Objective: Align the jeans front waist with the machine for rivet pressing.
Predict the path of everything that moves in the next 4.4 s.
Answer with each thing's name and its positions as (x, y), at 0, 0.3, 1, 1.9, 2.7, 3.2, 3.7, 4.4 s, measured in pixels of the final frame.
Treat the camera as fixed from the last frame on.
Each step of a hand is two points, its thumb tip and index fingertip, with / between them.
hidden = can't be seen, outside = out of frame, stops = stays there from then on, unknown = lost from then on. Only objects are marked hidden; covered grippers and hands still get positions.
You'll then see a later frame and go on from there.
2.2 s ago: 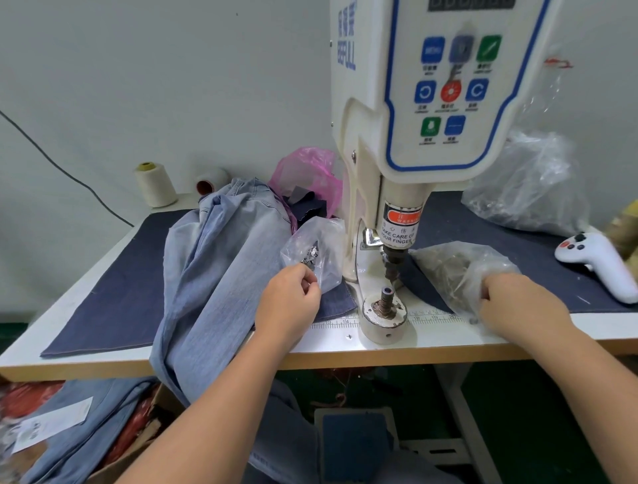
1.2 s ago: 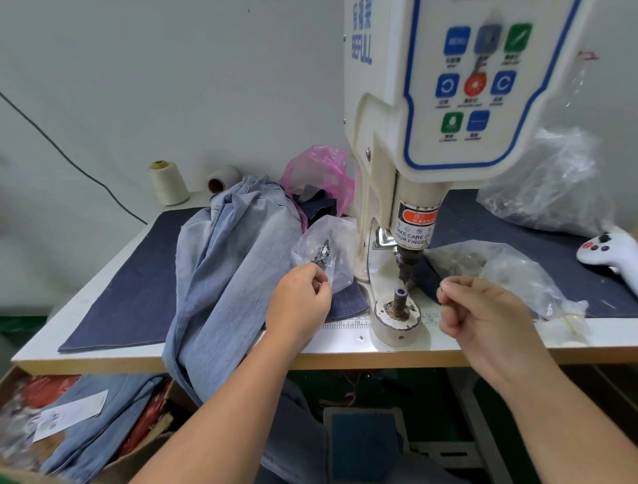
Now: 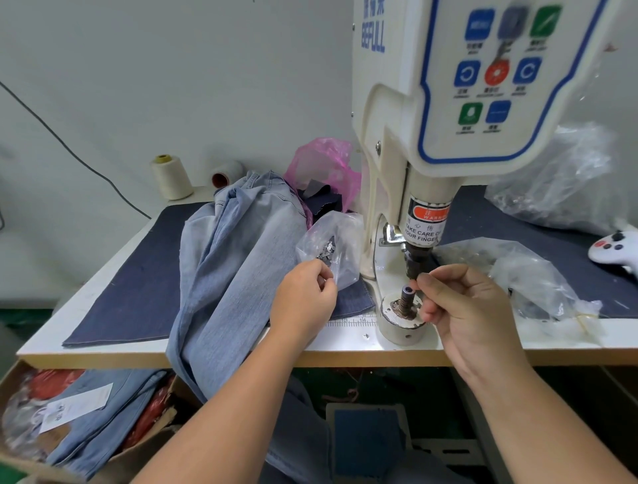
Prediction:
light blue jeans: (236, 274) (236, 274) (236, 274) (236, 274) (236, 274) (254, 276) (212, 298) hidden
left hand: (326, 277)/(330, 284) (327, 276)/(331, 283) (327, 276)/(331, 282) (327, 277)/(331, 282) (289, 222)/(291, 217) (244, 248)/(213, 227) (173, 207)/(152, 178) (241, 195)/(308, 266)
right hand: (421, 281)/(425, 276) (409, 286)/(423, 278) (418, 283)/(428, 279) (430, 298)/(437, 281) (434, 330)/(437, 327) (415, 345)/(415, 347) (386, 339)/(380, 339) (388, 359)/(380, 284)

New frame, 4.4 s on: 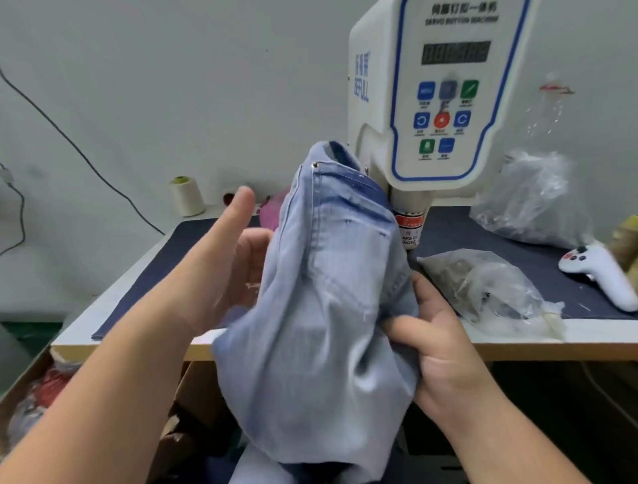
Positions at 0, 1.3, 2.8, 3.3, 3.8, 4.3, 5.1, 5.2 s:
light blue jeans: (324, 324) (392, 354) (390, 381) (396, 376) (383, 339) (379, 333) (382, 348) (382, 348)
left hand: (266, 199)/(310, 261) (371, 328)/(388, 345) (359, 347)/(412, 323) (403, 328)/(405, 332) (379, 282)/(363, 303) (378, 285)/(371, 306) (376, 286)/(382, 295) (375, 286)/(384, 294)
right hand: (372, 332)/(367, 274) (449, 321)/(454, 325) (435, 336)/(417, 346) (429, 305)/(417, 311) (409, 291)/(412, 284) (416, 289)/(431, 283) (423, 292)/(428, 284) (427, 295)/(427, 285)

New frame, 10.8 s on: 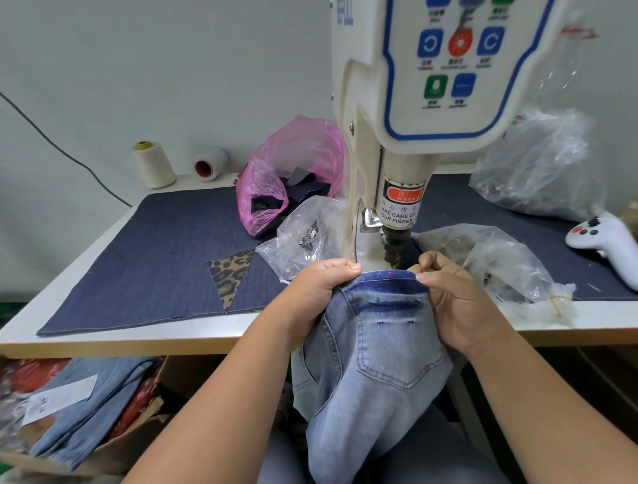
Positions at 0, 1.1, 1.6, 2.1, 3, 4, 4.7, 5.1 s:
light blue jeans: (370, 371) (369, 373) (370, 373) (369, 373) (369, 372) (382, 395) (375, 363) (375, 365)
left hand: (364, 271)/(374, 282) (363, 271)/(373, 282) (363, 270)/(372, 282) (363, 270)/(374, 283) (368, 271)/(368, 285) (372, 308)/(361, 332) (364, 259)/(355, 283) (361, 267)/(369, 285)
right hand: (415, 282)/(425, 266) (417, 281)/(425, 267) (417, 280)/(426, 266) (417, 281)/(426, 267) (420, 284)/(426, 269) (450, 365)/(436, 368) (407, 281)/(414, 289) (413, 284)/(418, 290)

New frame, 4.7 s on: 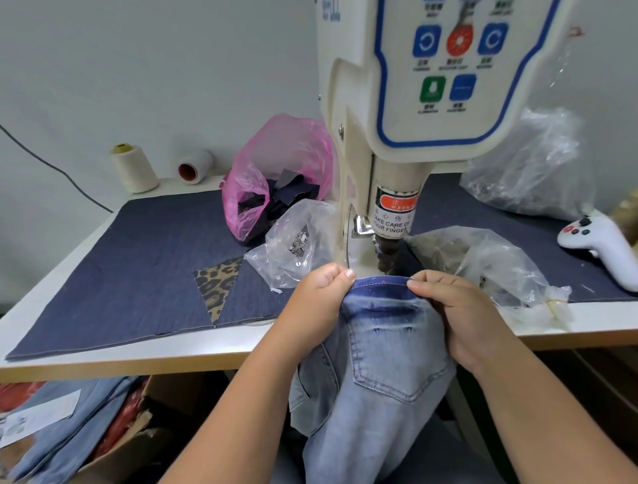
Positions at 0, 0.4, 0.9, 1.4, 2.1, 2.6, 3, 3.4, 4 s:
light blue jeans: (371, 377) (371, 378) (371, 382) (369, 379) (369, 385) (370, 385) (369, 383) (361, 394) (356, 431)
small brass rivet cap: hidden hidden hidden hidden hidden (381, 281) (381, 281) (384, 298) (358, 344)
left hand: (356, 267)/(348, 293) (354, 275)/(362, 293) (355, 276)/(361, 291) (357, 276)/(362, 293) (355, 277)/(364, 289) (357, 276)/(360, 290) (355, 276)/(363, 288) (372, 286)/(369, 305) (363, 362)/(375, 359)
right hand: (402, 290)/(410, 297) (407, 293)/(413, 298) (408, 292)/(416, 297) (408, 292)/(419, 301) (408, 294)/(415, 301) (406, 289)/(415, 299) (407, 293)/(411, 302) (411, 309)/(408, 316) (429, 357)/(398, 353)

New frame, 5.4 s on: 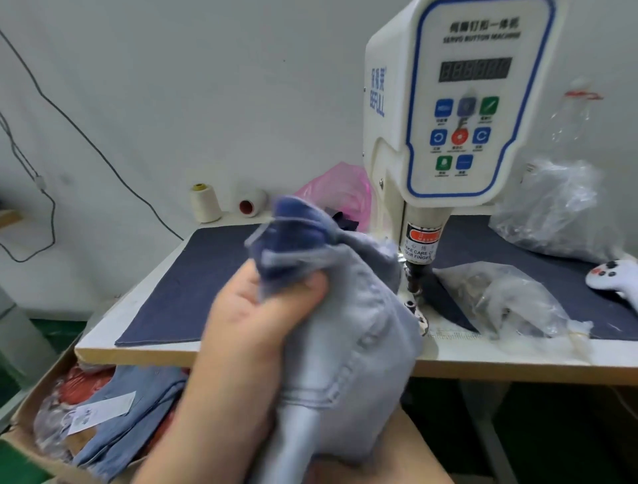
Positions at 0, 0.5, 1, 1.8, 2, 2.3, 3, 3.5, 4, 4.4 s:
light blue jeans: (339, 344) (292, 222) (238, 213) (246, 299) stops

